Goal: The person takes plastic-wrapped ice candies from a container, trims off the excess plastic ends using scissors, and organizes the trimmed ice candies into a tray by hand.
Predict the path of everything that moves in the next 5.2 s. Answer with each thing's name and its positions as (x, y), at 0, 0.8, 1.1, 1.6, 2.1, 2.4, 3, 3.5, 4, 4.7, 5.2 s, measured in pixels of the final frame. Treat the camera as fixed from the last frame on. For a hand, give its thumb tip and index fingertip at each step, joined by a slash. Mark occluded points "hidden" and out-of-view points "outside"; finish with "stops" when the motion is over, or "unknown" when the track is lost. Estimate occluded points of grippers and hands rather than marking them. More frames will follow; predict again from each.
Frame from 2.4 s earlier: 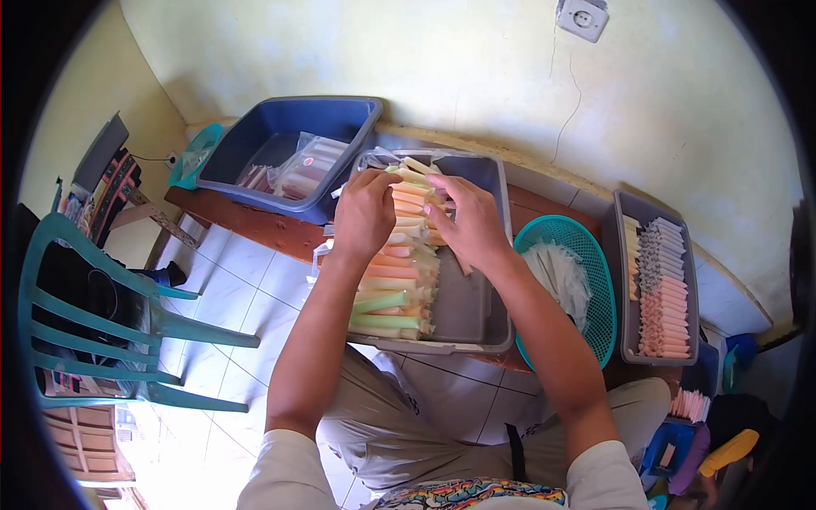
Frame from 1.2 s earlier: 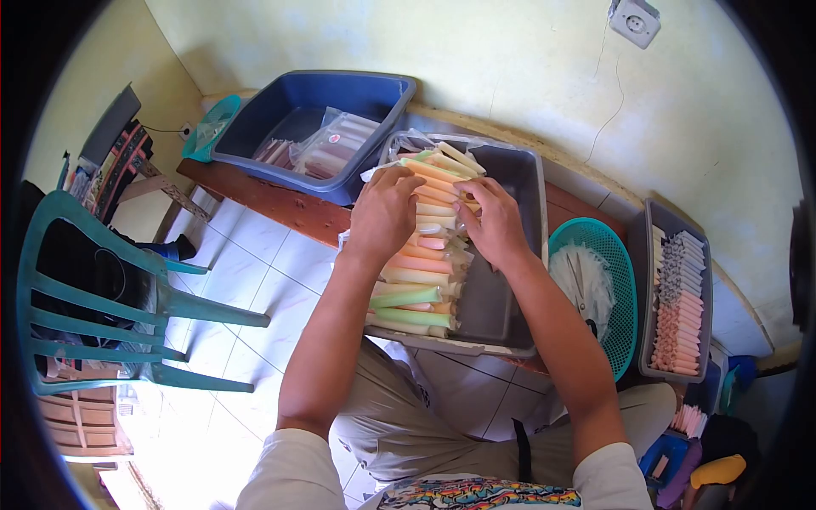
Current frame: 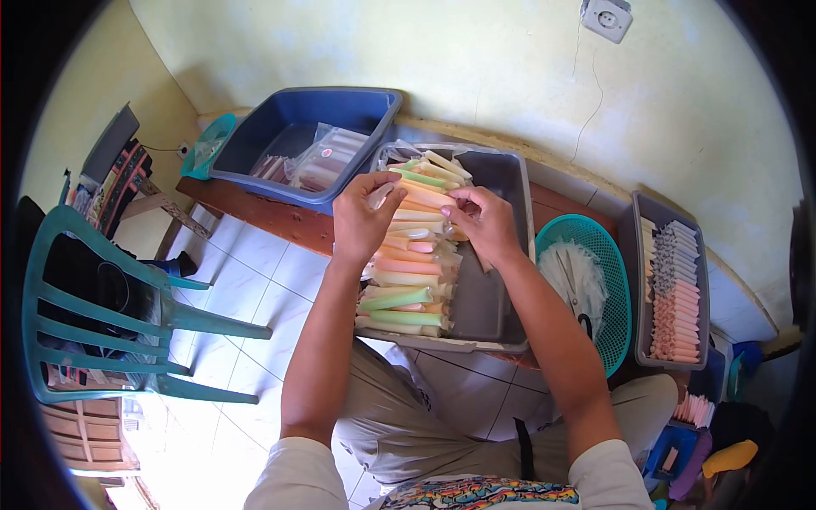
orange ice candy: (425, 194) (422, 192) (419, 190) (488, 227) (576, 282) (587, 282) (579, 278) (574, 267) (565, 266) (556, 256) (561, 264)
left hand: (401, 191)/(393, 176) (397, 184)/(378, 157) (405, 183)/(385, 156) (486, 221)/(479, 193) (577, 289)/(592, 261) (583, 292)/(603, 269) (572, 286)/(593, 266) (566, 275)/(584, 253) (555, 274)/(576, 255) (548, 262)/(562, 245) (552, 269)/(570, 254)
right hand: (443, 209)/(451, 195) (438, 211)/(444, 197) (431, 215)/(439, 200) (502, 254)/(506, 231) (609, 263)/(595, 260) (622, 267)/(609, 265) (618, 272)/(607, 267) (564, 338)/(583, 303) (567, 339)/(585, 296) (574, 361)/(588, 295) (571, 352)/(588, 288)

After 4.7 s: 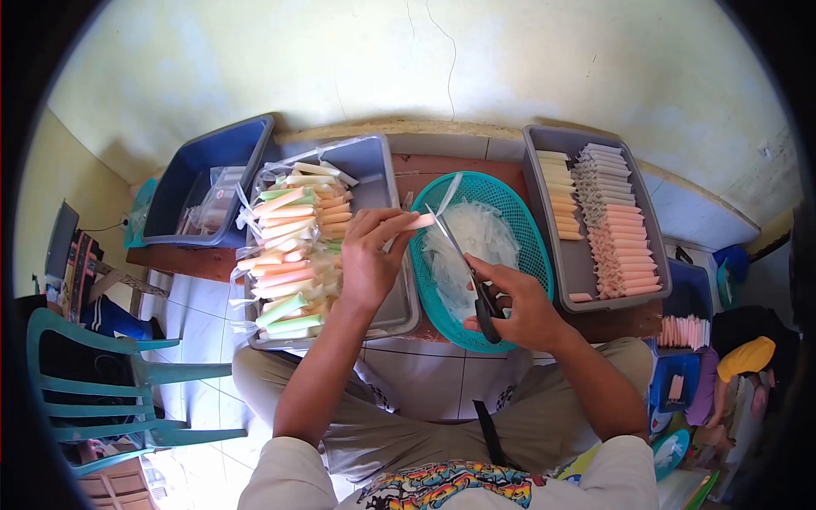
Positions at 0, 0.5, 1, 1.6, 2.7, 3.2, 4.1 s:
orange ice candy: (411, 226) (420, 233) (422, 232) (421, 233) (425, 231) (425, 232) (509, 237)
black-handled scissors: (472, 273) (470, 271) (472, 273) (468, 278) (481, 255) (472, 260) (483, 286)
left hand: (410, 234)/(414, 213) (417, 239)/(428, 219) (417, 239)/(431, 218) (411, 237)/(427, 219) (423, 239)/(432, 216) (423, 239)/(431, 209) (507, 246)/(504, 201)
right hand: (467, 330)/(467, 255) (461, 321)/(466, 248) (460, 319)/(468, 250) (462, 320)/(463, 256) (472, 296)/(479, 246) (476, 296)/(472, 249) (514, 269)/(519, 241)

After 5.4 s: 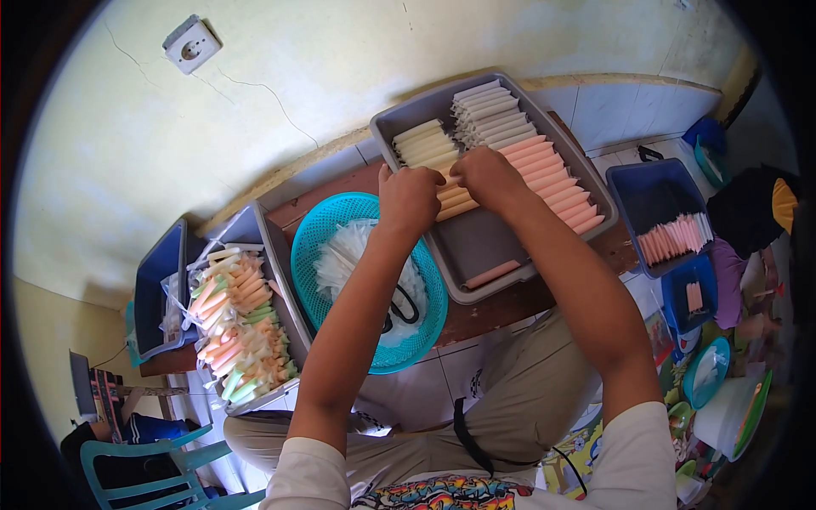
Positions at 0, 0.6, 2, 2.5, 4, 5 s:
left hand: (429, 189)/(438, 178) (429, 198)/(434, 197) (446, 198)/(440, 199) (411, 247)/(402, 219) (212, 332)/(203, 321) (199, 322)/(193, 311)
right hand: (461, 174)/(455, 174) (462, 176)/(461, 179) (471, 179)/(458, 165) (436, 216)/(425, 184) (228, 326)/(214, 307) (221, 298)/(216, 293)

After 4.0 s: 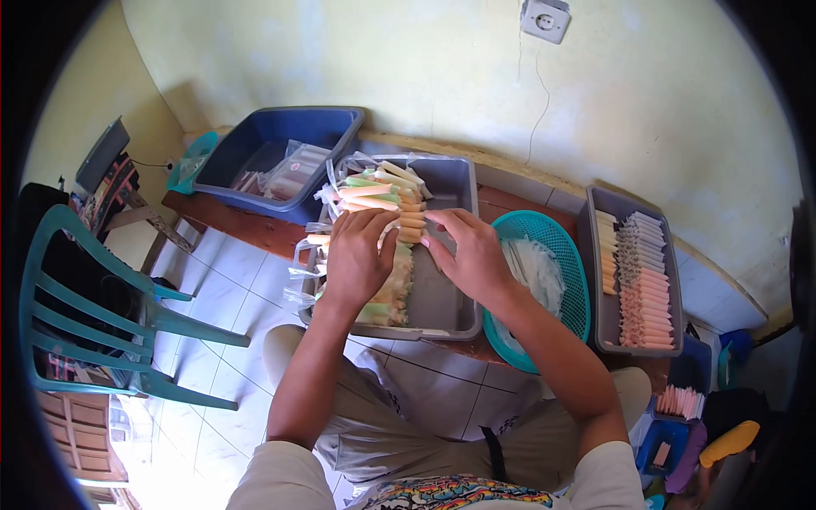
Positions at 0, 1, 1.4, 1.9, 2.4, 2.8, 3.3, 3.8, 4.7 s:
orange ice candy: (365, 190) (366, 203) (365, 202) (388, 196) (484, 238) (529, 251) (539, 266) (517, 263) (506, 253)
left hand: (393, 231)/(395, 215) (344, 209)/(346, 193) (341, 206)/(343, 189) (359, 193)/(358, 178) (470, 230)/(464, 201) (528, 257)/(527, 239) (538, 278)/(544, 255) (515, 274)/(523, 251) (505, 263)/(510, 242)
right hand: (427, 241)/(430, 215) (389, 208)/(385, 199) (388, 208)/(386, 199) (414, 206)/(409, 192) (490, 270)/(490, 234) (533, 278)/(539, 249) (557, 263)/(554, 249) (552, 248)/(543, 246) (543, 265)/(537, 257)

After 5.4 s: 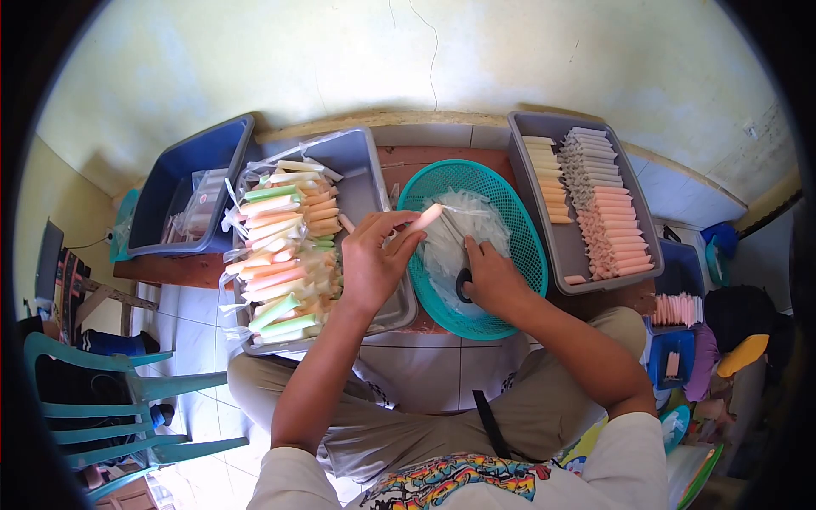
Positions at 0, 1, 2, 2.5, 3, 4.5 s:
orange ice candy: (422, 221) (407, 213) (412, 219) (412, 221) (407, 218) (535, 211)
black-handled scissors: (469, 259) (467, 260) (462, 253) (464, 254) (473, 249) (492, 267)
left hand: (421, 236)/(414, 215) (407, 225)/(400, 204) (412, 232)/(411, 212) (411, 233)/(409, 214) (410, 224)/(396, 187) (532, 215)/(522, 193)
right hand: (472, 281)/(472, 238) (459, 300)/(455, 232) (451, 284)/(452, 224) (450, 283)/(455, 230) (473, 283)/(470, 231) (562, 227)/(560, 211)

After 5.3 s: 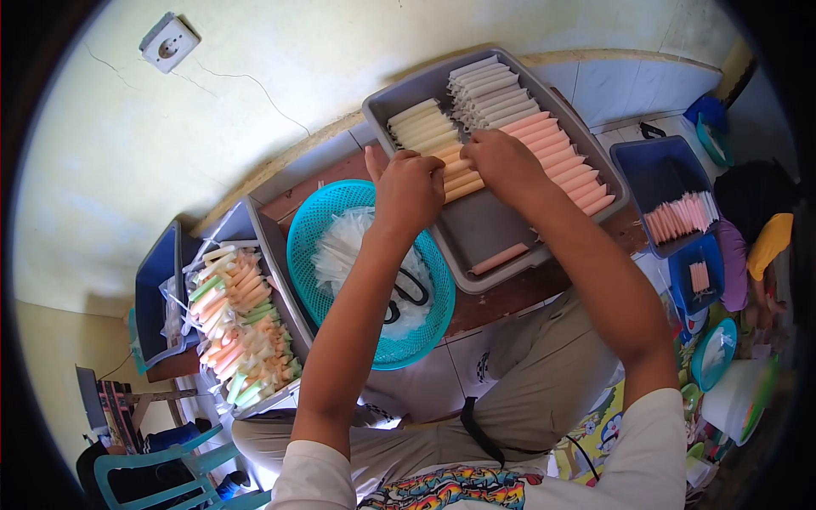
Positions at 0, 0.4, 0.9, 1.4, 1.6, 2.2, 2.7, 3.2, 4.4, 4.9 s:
left hand: (438, 172)/(439, 166) (434, 180)/(433, 182) (433, 189)/(422, 190) (432, 188)/(423, 190) (432, 190)/(424, 190) (442, 197)/(439, 175) (385, 280)/(381, 261) (313, 318)/(302, 302) (191, 317)/(188, 305) (196, 313)/(193, 303)
right hand: (477, 159)/(471, 158) (466, 164)/(465, 165) (465, 162)/(465, 162) (469, 160)/(467, 160) (469, 160)/(467, 160) (479, 177)/(473, 152) (419, 271)/(402, 244) (364, 319)/(343, 296) (209, 297)/(200, 287) (216, 294)/(209, 289)

